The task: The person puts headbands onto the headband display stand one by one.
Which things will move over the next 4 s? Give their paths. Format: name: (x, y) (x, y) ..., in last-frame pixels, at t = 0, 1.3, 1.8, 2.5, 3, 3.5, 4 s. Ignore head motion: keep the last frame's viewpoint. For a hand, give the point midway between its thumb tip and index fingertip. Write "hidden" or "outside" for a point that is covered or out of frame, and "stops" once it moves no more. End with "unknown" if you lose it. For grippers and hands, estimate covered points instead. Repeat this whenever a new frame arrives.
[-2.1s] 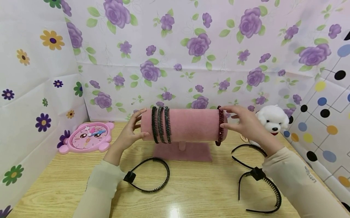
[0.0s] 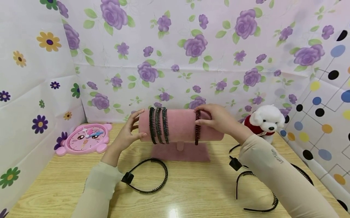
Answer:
dark red beaded headband: (198, 125) (183, 126) (180, 126) (176, 126) stops
right hand: (192, 116) (178, 115) (173, 114) (170, 113) (175, 110) (190, 116) (210, 124)

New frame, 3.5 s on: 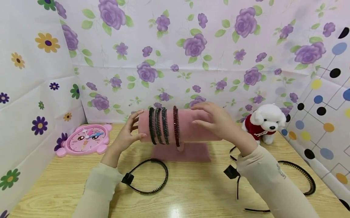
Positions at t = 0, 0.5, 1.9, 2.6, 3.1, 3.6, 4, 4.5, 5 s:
thick black toothed headband: (233, 150) (233, 150) (233, 150) (233, 150) (265, 154) (265, 154) (265, 152) (266, 147) (267, 143)
right hand: (190, 116) (210, 124) (252, 147) (260, 151) (258, 155) (260, 155) (261, 154) (261, 150) (260, 145)

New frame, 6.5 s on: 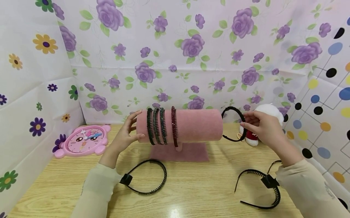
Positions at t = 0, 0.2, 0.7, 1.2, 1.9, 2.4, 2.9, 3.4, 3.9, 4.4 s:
thick black toothed headband: (242, 118) (237, 117) (225, 116) (219, 120) (217, 121) (216, 122) (215, 123) (213, 123) (209, 124) (203, 124)
right hand: (238, 120) (232, 118) (221, 117) (215, 119) (212, 118) (212, 116) (209, 119) (208, 122) (204, 122) (198, 122)

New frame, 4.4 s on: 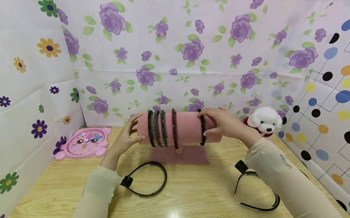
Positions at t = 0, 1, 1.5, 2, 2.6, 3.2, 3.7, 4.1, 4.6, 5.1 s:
thick black toothed headband: (203, 127) (189, 128) stops
thin black toothed headband: (257, 175) (257, 175) (257, 175) (257, 175) (257, 175) (257, 175) (257, 175) (257, 175) (264, 178) (264, 178)
right hand: (198, 124) (184, 123) (182, 123) (194, 119) (217, 130) (233, 148) (244, 161) (251, 168) (253, 175) (254, 175)

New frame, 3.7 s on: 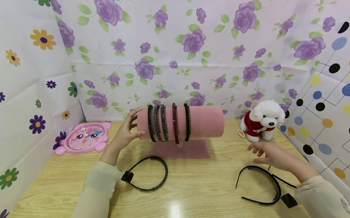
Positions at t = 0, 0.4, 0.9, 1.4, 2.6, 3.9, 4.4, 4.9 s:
thin black toothed headband: (267, 173) (267, 173) (268, 174) (268, 174) (271, 158) (250, 116) (234, 109) (227, 116)
right hand: (245, 155) (252, 162) (254, 169) (255, 169) (256, 150) (234, 112) (220, 104) (216, 109)

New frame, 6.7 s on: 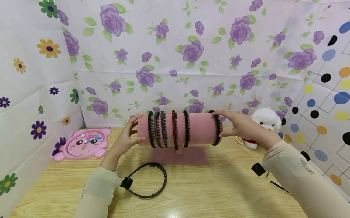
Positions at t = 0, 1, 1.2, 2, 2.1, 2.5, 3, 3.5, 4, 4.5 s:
thin black toothed headband: (218, 127) (206, 128) (203, 128) (195, 128) stops
right hand: (212, 124) (201, 124) (198, 124) (190, 123) (190, 123) (193, 122) (213, 118) (238, 125) (259, 135) (271, 146)

